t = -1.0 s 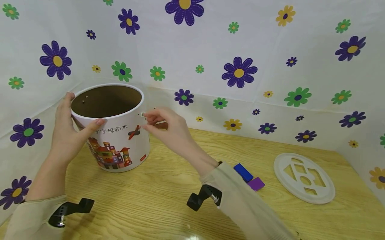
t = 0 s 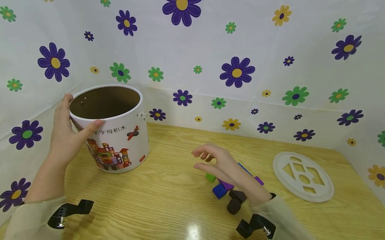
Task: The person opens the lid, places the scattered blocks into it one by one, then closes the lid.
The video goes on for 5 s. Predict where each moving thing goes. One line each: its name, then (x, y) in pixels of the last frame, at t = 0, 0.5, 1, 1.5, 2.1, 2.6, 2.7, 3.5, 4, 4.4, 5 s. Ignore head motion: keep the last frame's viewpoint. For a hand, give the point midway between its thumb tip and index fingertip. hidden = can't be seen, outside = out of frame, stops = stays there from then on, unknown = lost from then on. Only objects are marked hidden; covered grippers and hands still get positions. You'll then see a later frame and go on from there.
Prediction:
green square block: (211, 177) (211, 177) (210, 175) (206, 174) (199, 170) (187, 165) (184, 161) (157, 127) (139, 109) (131, 105) hidden
right hand: (194, 159) (208, 168) (210, 172) (205, 172) (200, 168) (190, 163) (187, 160) (161, 127) (144, 109) (134, 105) (138, 117)

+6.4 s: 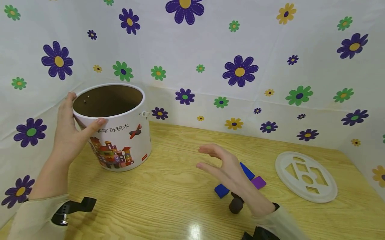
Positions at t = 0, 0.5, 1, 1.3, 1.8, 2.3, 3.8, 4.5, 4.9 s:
long purple block: (226, 178) (226, 178) (226, 178) (226, 179) (227, 179) (228, 178) (204, 167) (182, 153) (171, 141)
right hand: (199, 155) (218, 163) (223, 171) (223, 173) (223, 175) (224, 173) (208, 161) (192, 148) (182, 137)

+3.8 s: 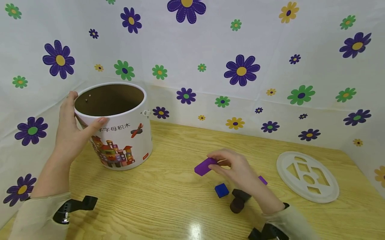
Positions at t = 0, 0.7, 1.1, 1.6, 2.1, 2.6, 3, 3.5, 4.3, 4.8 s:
long purple block: (206, 167) (184, 152) (174, 140) (157, 118) (138, 105) (129, 103) (127, 106) hidden hidden hidden
right hand: (209, 161) (193, 148) (183, 137) (169, 117) (151, 103) (142, 99) (140, 101) (155, 122) (191, 163) (207, 177)

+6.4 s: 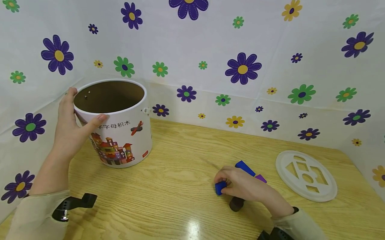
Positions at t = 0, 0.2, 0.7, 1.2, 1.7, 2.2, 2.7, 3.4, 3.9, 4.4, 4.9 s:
small blue square block: (221, 187) (220, 187) (212, 178) (205, 170) (192, 164) (178, 151) (162, 136) (145, 108) (134, 98) (132, 99) hidden
right hand: (218, 186) (218, 185) (214, 177) (208, 168) (196, 162) (183, 150) (167, 133) (152, 106) (141, 98) (140, 99) (144, 112)

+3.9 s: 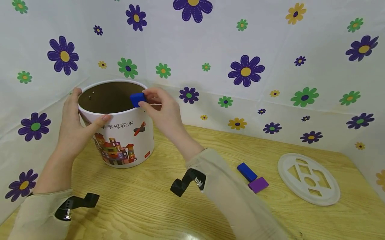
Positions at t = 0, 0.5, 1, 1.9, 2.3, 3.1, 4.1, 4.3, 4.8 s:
right hand: (144, 99) (143, 100) (148, 113) (196, 154) (217, 159) (243, 164) (243, 168) stops

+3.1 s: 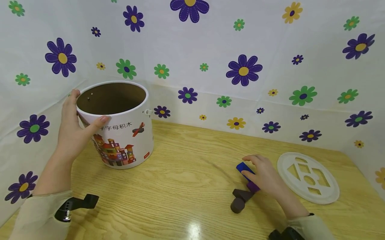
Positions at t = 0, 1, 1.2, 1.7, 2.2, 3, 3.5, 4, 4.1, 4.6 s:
long blue block: (245, 171) (247, 170) (247, 169) (248, 170) (246, 169) (225, 151) (189, 133) (158, 113) (152, 110) (138, 105)
right hand: (242, 164) (242, 167) (242, 168) (242, 167) (241, 166) (220, 151) (186, 133) (156, 114) (150, 111) (137, 106)

